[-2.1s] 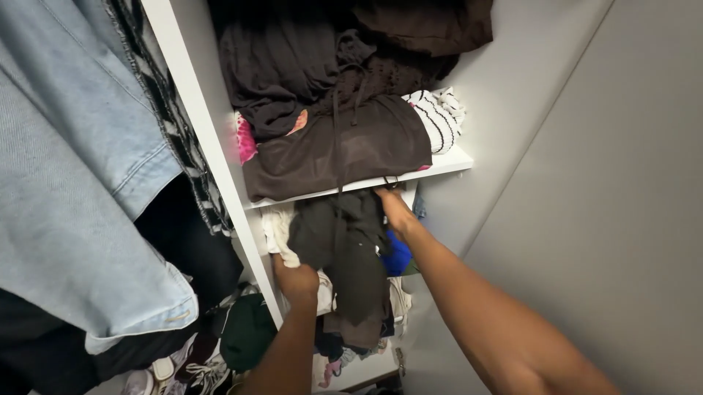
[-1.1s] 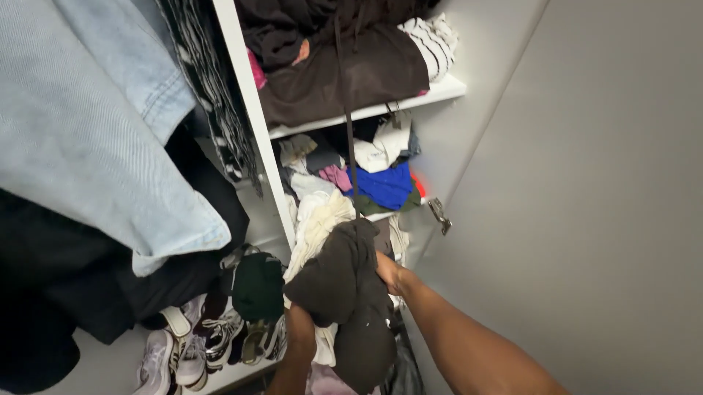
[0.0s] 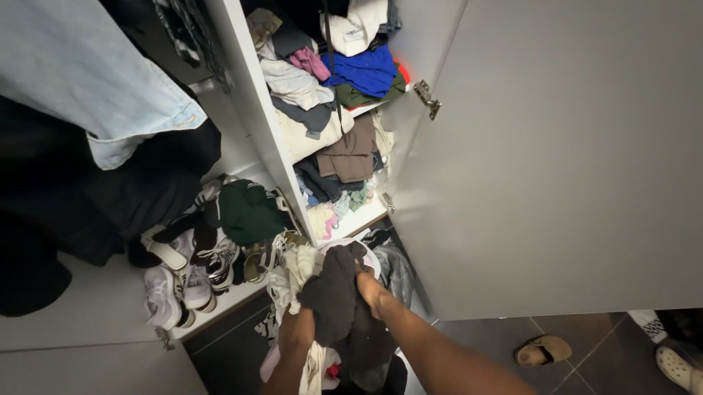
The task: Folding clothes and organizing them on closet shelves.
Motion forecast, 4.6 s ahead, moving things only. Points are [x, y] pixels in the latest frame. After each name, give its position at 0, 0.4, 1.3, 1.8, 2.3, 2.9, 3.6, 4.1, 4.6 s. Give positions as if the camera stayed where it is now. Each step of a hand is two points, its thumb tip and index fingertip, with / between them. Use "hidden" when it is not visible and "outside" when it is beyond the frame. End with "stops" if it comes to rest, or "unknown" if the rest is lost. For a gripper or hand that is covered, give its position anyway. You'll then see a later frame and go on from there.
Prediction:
dark charcoal ribbed garment: [345, 305] [357, 357] hidden hidden hidden hidden hidden hidden hidden
white long-sleeved top: [286, 281] [307, 300] hidden hidden hidden hidden hidden hidden hidden
cream garment: [304, 269] [356, 321] hidden hidden hidden hidden hidden hidden hidden
light grey crumpled garment: [294, 83] [294, 83] [294, 83] [294, 83] [294, 83] [294, 62] [282, 52] [296, 95] [304, 76]
slate grey garment: [308, 116] [308, 116] [308, 116] [301, 110] [306, 123] [289, 98] [266, 68] [276, 102] [281, 80]
left hand: [306, 293]/[301, 295] [348, 310]/[340, 306] [356, 236]/[350, 230] [326, 147]/[311, 138] [314, 133]/[298, 131] [314, 141]/[314, 144] [317, 104]/[298, 82] [312, 107]/[305, 93] [316, 112]/[309, 90]
right hand: [352, 257]/[357, 268] [355, 271]/[358, 276] [334, 217]/[334, 221] [325, 107]/[329, 103] [315, 126]/[301, 117] [289, 94]/[289, 80] [287, 68]/[278, 48] [302, 86]/[302, 81] [325, 96]/[315, 71]

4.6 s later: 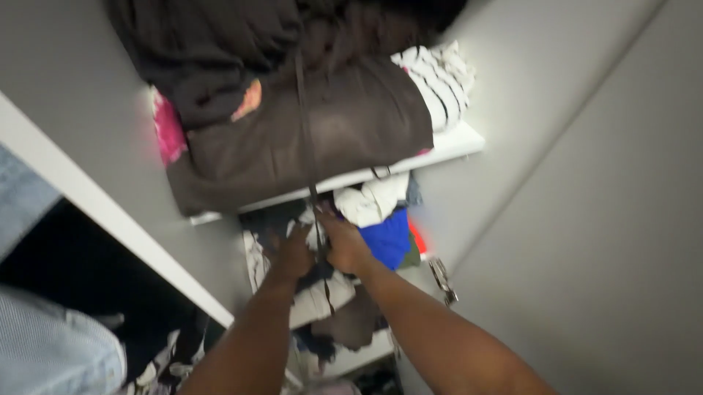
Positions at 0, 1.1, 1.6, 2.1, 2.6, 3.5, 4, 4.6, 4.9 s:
dark charcoal ribbed garment: hidden outside outside outside [359, 385] [342, 371] stops
light grey crumpled garment: [304, 225] hidden hidden hidden hidden hidden hidden [276, 265] [276, 265]
slate grey garment: [275, 230] hidden hidden hidden hidden hidden hidden [246, 234] [246, 234]
left hand: [315, 257]/[311, 226] outside outside outside outside outside outside outside outside
right hand: [327, 248]/[319, 217] outside outside outside outside outside outside outside outside

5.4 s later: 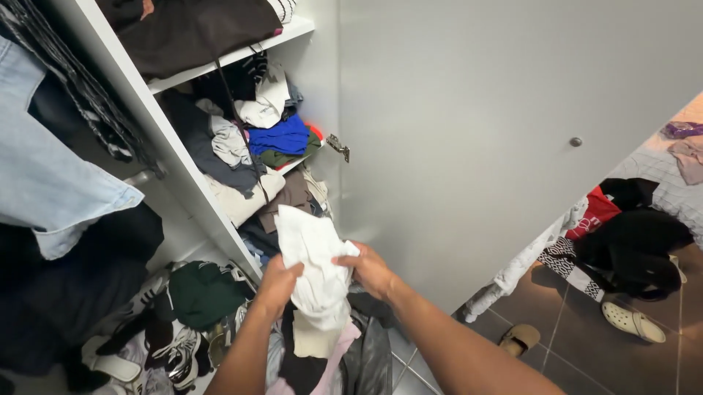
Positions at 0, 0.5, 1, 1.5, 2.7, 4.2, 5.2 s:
white long-sleeved top: [316, 267] [330, 275] [310, 267] [312, 271] [297, 240] [301, 198] [299, 225]
left hand: [304, 271]/[312, 260] [324, 251]/[327, 237] [277, 240]/[281, 230] [197, 257]/[216, 248] [245, 189]/[258, 166] [285, 214]/[283, 193] [218, 164]/[232, 154]
right hand: [333, 264]/[325, 253] [340, 229]/[327, 237] [333, 193]/[319, 205] [360, 182]/[355, 193] [308, 180]/[312, 142] [302, 171]/[290, 169] [333, 224]/[329, 191]

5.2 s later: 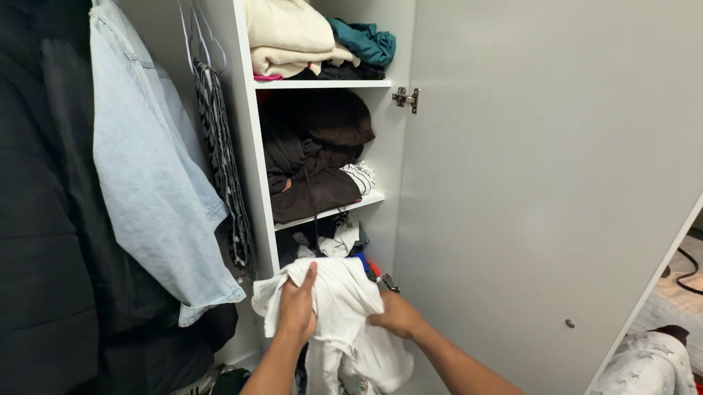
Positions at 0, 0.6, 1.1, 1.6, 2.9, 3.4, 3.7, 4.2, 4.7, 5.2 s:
white long-sleeved top: [343, 316] [362, 326] [353, 335] [333, 335] [286, 321] [281, 335] [311, 337] [305, 296] [322, 314] [324, 324]
left hand: [312, 266]/[318, 262] [341, 314]/[314, 284] [339, 276]/[344, 269] [337, 298]/[340, 279] [239, 247]/[252, 238] [242, 273]/[250, 273] [274, 268]/[293, 271] [274, 233]/[292, 226] [347, 248]/[311, 223] [308, 272]/[315, 266]
right hand: [366, 318]/[367, 296] [356, 285]/[339, 270] [354, 289]/[347, 263] [353, 255]/[349, 252] [350, 335]/[343, 329] [353, 287]/[354, 289] [306, 318]/[311, 286] [309, 318]/[325, 294] [334, 265]/[326, 259] [329, 254]/[324, 249]

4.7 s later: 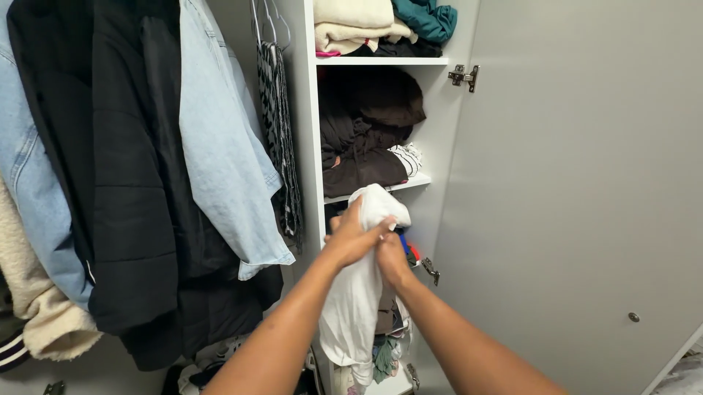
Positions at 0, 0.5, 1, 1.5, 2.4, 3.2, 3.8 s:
white long-sleeved top: [356, 280] [358, 287] [363, 279] [378, 259] [396, 247] [378, 285] [363, 285]
left hand: [385, 219]/[350, 195] [347, 238]/[352, 235] [346, 239]/[346, 227] [342, 224]/[351, 218] [340, 194]/[355, 194] [358, 231]/[366, 232] [369, 243]/[372, 245]
right hand: [369, 237]/[361, 231] [367, 224]/[361, 220] [373, 212]/[364, 216] [413, 178]/[388, 185] [422, 211]/[399, 216] [410, 225]/[390, 241] [372, 265]/[371, 235]

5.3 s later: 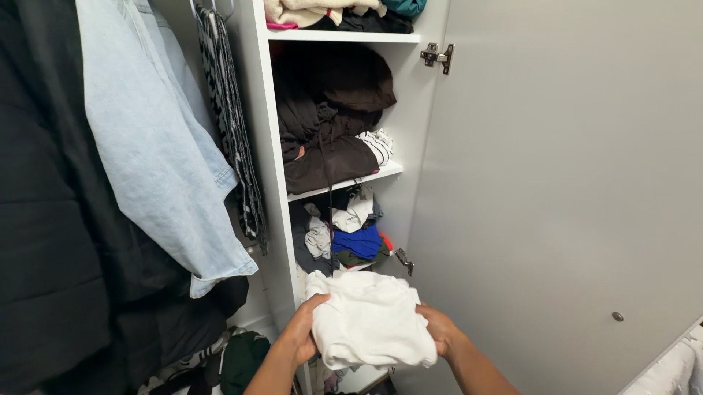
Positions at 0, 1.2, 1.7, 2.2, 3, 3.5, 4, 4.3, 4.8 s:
white long-sleeved top: [369, 320] [390, 286] [370, 233] [355, 217] hidden hidden [369, 202] [359, 210] [359, 210]
slate grey garment: [303, 250] [303, 250] [303, 250] [303, 250] [303, 250] [303, 250] [303, 250] [324, 264] [311, 269]
left hand: [327, 292]/[343, 299] [376, 279]/[380, 275] [373, 217]/[362, 205] [355, 198]/[347, 202] [324, 210]/[319, 209] [344, 202]/[339, 198] [342, 202]/[335, 194] [323, 228]/[310, 218] [310, 259]/[301, 256]
right hand: [409, 300]/[389, 299] [401, 291]/[383, 283] [397, 225]/[387, 219] [375, 201]/[372, 194] [360, 183]/[370, 178] [352, 186]/[359, 181] [342, 191]/[346, 186] [333, 217]/[334, 208] [321, 261]/[317, 250]

